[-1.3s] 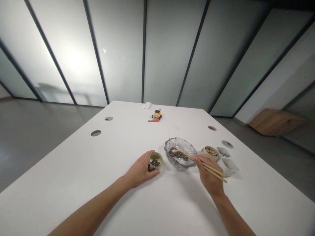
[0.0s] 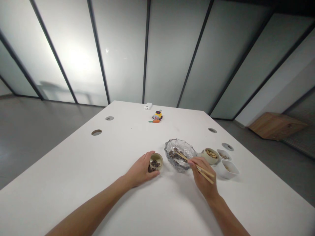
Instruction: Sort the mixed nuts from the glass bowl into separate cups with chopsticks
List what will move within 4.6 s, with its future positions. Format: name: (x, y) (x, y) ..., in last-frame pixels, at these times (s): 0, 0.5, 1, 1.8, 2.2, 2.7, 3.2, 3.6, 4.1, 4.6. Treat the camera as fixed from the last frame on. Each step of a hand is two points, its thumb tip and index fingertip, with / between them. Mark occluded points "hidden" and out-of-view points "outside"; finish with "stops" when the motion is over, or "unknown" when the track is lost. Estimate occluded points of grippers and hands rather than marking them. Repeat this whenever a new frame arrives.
wooden chopsticks: (194, 166) (194, 165) (194, 166) (194, 166) (193, 166) (201, 167) (196, 164) (196, 164) (200, 165) (198, 175)
right hand: (190, 162)/(187, 163) (189, 162)/(187, 163) (188, 162)/(186, 163) (188, 162)/(185, 162) (187, 161)/(185, 163) (201, 160)/(194, 163) (190, 160)/(188, 160) (190, 160)/(188, 161) (200, 160)/(196, 162) (194, 168)/(188, 171)

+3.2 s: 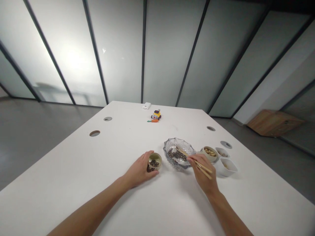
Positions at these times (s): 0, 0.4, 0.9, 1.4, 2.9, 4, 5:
wooden chopsticks: (195, 163) (194, 163) (199, 164) (197, 173) (172, 178) stops
left hand: (156, 173)/(156, 154) (156, 173)/(156, 154) (156, 173)/(156, 153) (154, 169)/(154, 152) (152, 165)/(151, 150) stops
right hand: (189, 159)/(187, 159) (188, 159)/(187, 160) (199, 158)/(195, 161) (193, 167)/(187, 170) (167, 176)/(165, 175) stops

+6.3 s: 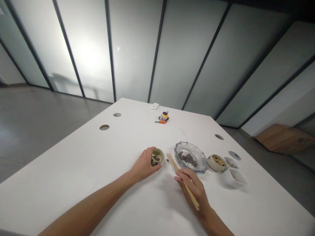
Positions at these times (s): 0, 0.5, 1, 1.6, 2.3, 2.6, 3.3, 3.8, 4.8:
wooden chopsticks: (183, 181) (187, 193) (190, 194) (189, 196) (194, 189) (202, 196) (204, 193) (202, 195) (208, 196)
dark sunflower seed: (168, 161) (168, 161) (169, 165) (169, 165) (171, 169) (171, 169) (171, 169) (171, 169) (173, 159)
right hand: (180, 178)/(175, 176) (181, 185)/(177, 185) (183, 186)/(180, 186) (183, 188)/(180, 189) (189, 181)/(184, 183) (195, 186)/(188, 190) (197, 183)/(191, 186) (193, 185)/(188, 189) (200, 191)/(194, 190)

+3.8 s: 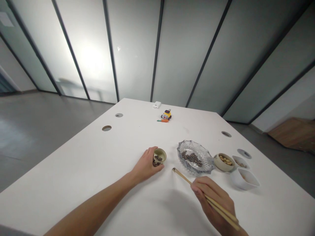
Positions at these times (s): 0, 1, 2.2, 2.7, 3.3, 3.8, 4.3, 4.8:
wooden chopsticks: (206, 197) (213, 199) (213, 167) (214, 166) (210, 169) (209, 166) stops
dark sunflower seed: (174, 169) (175, 159) hidden hidden hidden hidden hidden hidden
right hand: (196, 186)/(192, 191) (204, 193)/(197, 192) (207, 161)/(205, 162) (209, 159)/(205, 163) (212, 161)/(203, 166) (204, 160)/(200, 163) (204, 160)/(199, 163) (201, 160)/(200, 163)

